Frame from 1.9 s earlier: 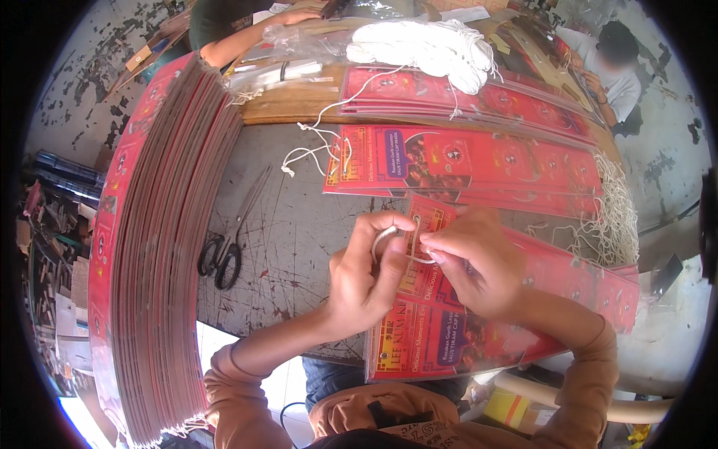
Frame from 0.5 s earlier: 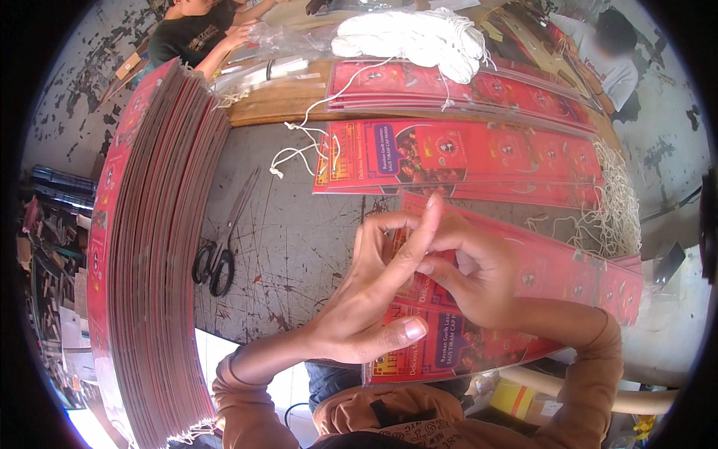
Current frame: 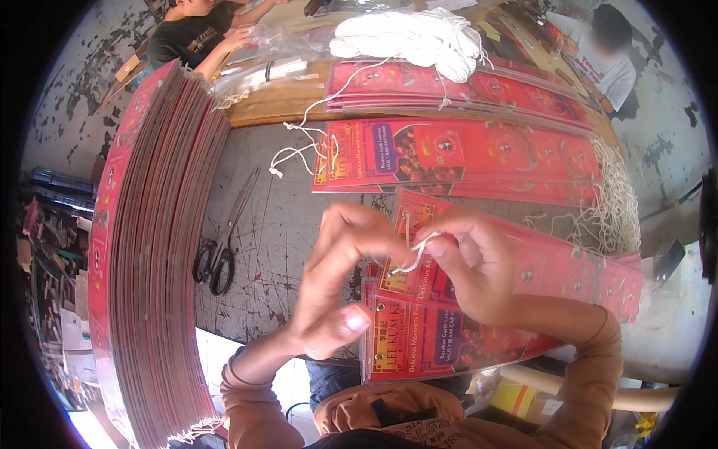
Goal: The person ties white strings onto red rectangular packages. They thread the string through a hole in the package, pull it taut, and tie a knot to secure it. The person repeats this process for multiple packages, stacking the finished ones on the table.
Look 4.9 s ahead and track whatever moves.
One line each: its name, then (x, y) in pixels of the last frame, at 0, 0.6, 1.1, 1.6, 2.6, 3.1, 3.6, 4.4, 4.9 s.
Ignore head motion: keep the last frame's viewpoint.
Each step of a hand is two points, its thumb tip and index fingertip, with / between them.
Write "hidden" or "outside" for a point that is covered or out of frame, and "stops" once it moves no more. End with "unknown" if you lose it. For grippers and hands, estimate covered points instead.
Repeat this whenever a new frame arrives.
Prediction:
white string: (417, 247) (391, 271) (399, 256) (408, 245) (404, 246) (412, 239) (408, 234) (382, 246) (382, 252)
left hand: (368, 318)/(395, 240) (383, 251)/(413, 265) (390, 271)/(387, 262) (398, 261)/(405, 250) (390, 252)/(395, 222) (397, 252)/(399, 233) (396, 251)/(400, 236) (353, 245)/(365, 236) (393, 254)/(387, 236)
right hand: (421, 247)/(419, 235) (401, 322)/(402, 320) (411, 257)/(409, 249) (418, 238)/(418, 230) (409, 254)/(407, 242) (417, 245)/(407, 239) (413, 244)/(403, 235) (407, 256)/(404, 235) (411, 253)/(411, 219)

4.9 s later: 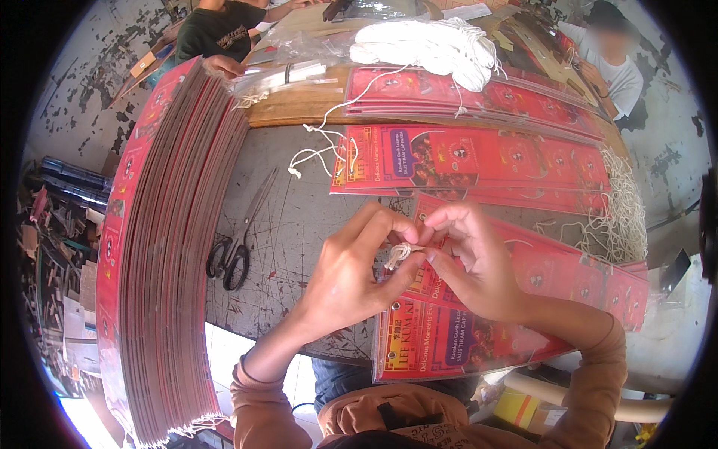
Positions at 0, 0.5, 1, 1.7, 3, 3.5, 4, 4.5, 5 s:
long red printed package: (535, 268) (534, 269) (536, 268) (536, 270) (543, 270) (509, 171) (479, 164) stops
white string: (399, 253) (396, 269) (395, 280) (403, 247) (395, 281) (333, 194) (342, 165) stops
long red printed package: (509, 338) (509, 338) (509, 338) (509, 338) (509, 338) (509, 338) (509, 338) (529, 322) (532, 306)
white string: hidden hidden hidden hidden hidden hidden hidden (522, 235) (460, 259)
left hand: (410, 255)/(406, 237) (400, 270)/(405, 258) (399, 281)/(398, 271) (363, 233)/(367, 227) (417, 227)/(428, 216) (310, 152)/(332, 147) (345, 171)/(336, 149) (414, 297)/(419, 264) (414, 210)/(418, 192)
right hand: (428, 255)/(429, 221) (423, 257)/(425, 231) (420, 260)/(423, 236) (426, 252)/(426, 233) (406, 307)/(405, 295) (439, 359)/(442, 333) (530, 241)/(542, 231) (523, 223)/(514, 217) (463, 233)/(461, 227)

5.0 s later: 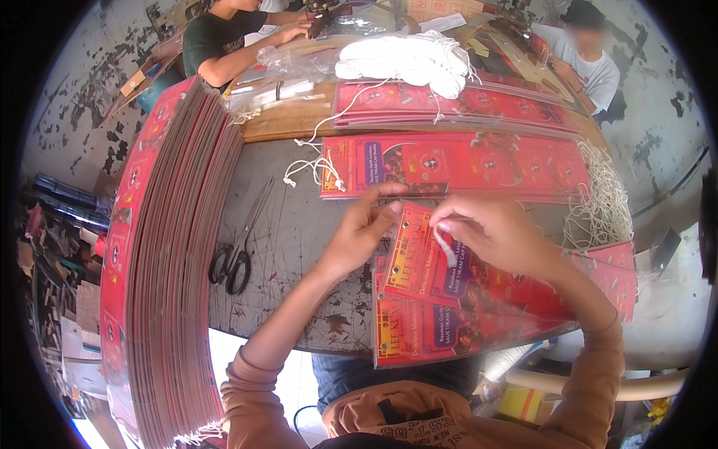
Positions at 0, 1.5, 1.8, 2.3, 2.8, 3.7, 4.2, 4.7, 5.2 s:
long red printed package: (518, 286) (518, 253) (518, 255) (518, 255) (518, 257) (516, 254) (516, 257) stops
white string: (445, 247) (431, 249) (432, 253) (409, 258) (408, 257) (406, 257) (403, 257) stops
left hand: (401, 209)/(404, 193) (398, 256)/(410, 229) (395, 266)/(409, 226) (395, 264)/(412, 233) (400, 264)/(409, 233) (400, 262)/(411, 236) (389, 248)/(398, 241) (391, 263)/(400, 254) (389, 264)/(399, 255)
right hand: (446, 224)/(444, 218) (419, 257)/(419, 247) (421, 257)/(421, 251) (416, 266)/(418, 256) (414, 261)/(420, 253) (419, 263)/(409, 251) (418, 266)/(413, 252) (419, 263)/(411, 254) (409, 264)/(417, 256)

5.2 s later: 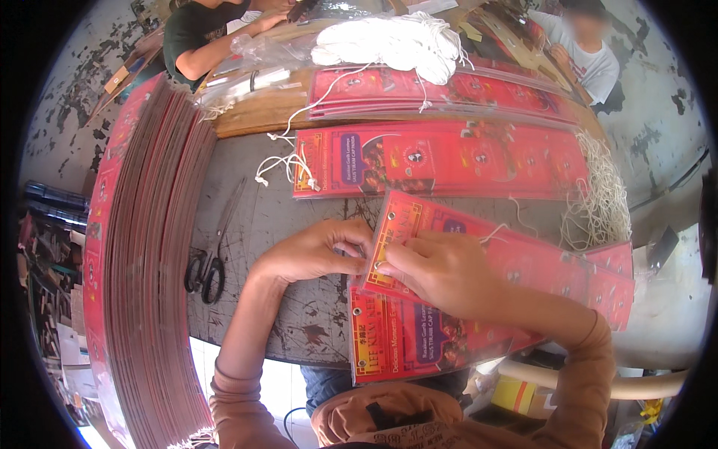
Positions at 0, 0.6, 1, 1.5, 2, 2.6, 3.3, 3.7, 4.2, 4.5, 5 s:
white string: (379, 267) (356, 239) (344, 236) (382, 265) (354, 263) (356, 239) (448, 237) (453, 211) (405, 239) (405, 250) (404, 258)
left hand: (367, 271)/(378, 260) (329, 212)/(326, 207) (257, 169)/(264, 166) (368, 260)/(376, 245) (342, 271)/(342, 267) (320, 182)/(335, 174) (385, 223)/(392, 210) (386, 230)/(390, 227) (355, 208)/(362, 196) (383, 221)/(393, 225) (383, 223)/(389, 230)
right hand: (388, 273)/(397, 264) (385, 274)/(404, 267) (388, 273)/(407, 268) (391, 270)/(407, 266) (392, 272)/(409, 268) (393, 271)/(410, 267) (579, 160)/(561, 197) (587, 80)/(579, 89) (421, 171)/(430, 168) (399, 203)/(399, 188) (404, 210)/(402, 201)

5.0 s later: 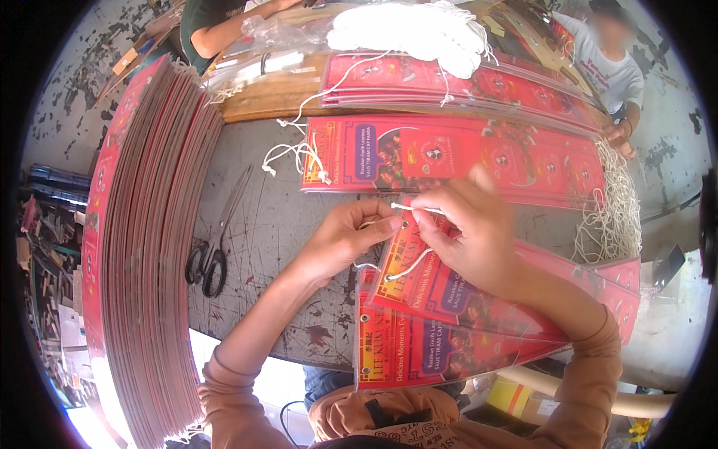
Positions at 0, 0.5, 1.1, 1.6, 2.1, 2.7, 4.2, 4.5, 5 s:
long red printed package: (521, 281) (520, 278) (520, 279) (528, 283) stops
white string: (417, 262) (410, 270) (408, 270) (406, 268) (404, 273) (403, 280) stops
left hand: (398, 223)/(403, 230) (368, 201)/(381, 204) (394, 228)/(407, 226) (389, 231)/(406, 226) (385, 244)/(411, 225) (398, 235)/(395, 231) (390, 240)/(386, 239) (390, 241)/(393, 239) (394, 236)/(399, 237)
right hand: (421, 211)/(421, 203) (423, 225)/(423, 221) (415, 230)/(418, 221) (411, 234)/(413, 224) (404, 235)/(407, 220) (403, 236)/(409, 224) (408, 237)/(413, 228) (408, 239)/(411, 229) (412, 242)/(402, 219)

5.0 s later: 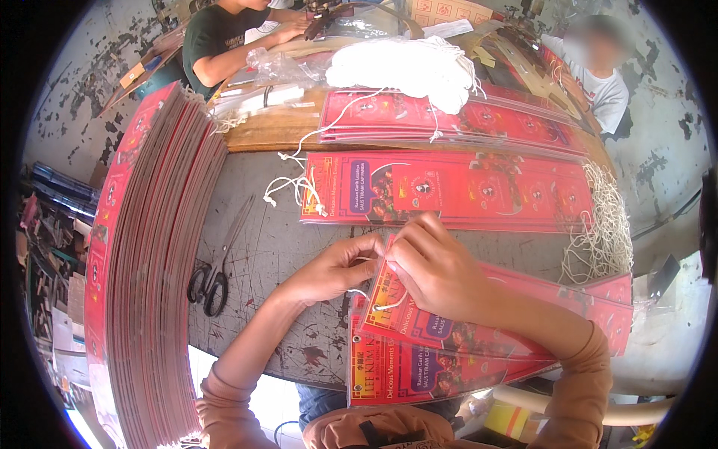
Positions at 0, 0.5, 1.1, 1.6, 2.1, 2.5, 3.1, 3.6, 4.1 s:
left hand: (385, 264)/(390, 266) (381, 263)/(390, 265) (375, 258)/(382, 255) (375, 267)/(385, 258) (354, 234)/(357, 235) (336, 219)/(338, 216) (339, 218)/(341, 217) (317, 214)/(279, 176) (365, 251)/(372, 249)
right hand: (402, 269)/(391, 249) (403, 269)/(395, 252) (401, 269)/(396, 255) (399, 268)/(395, 252) (387, 275)/(395, 258) stops

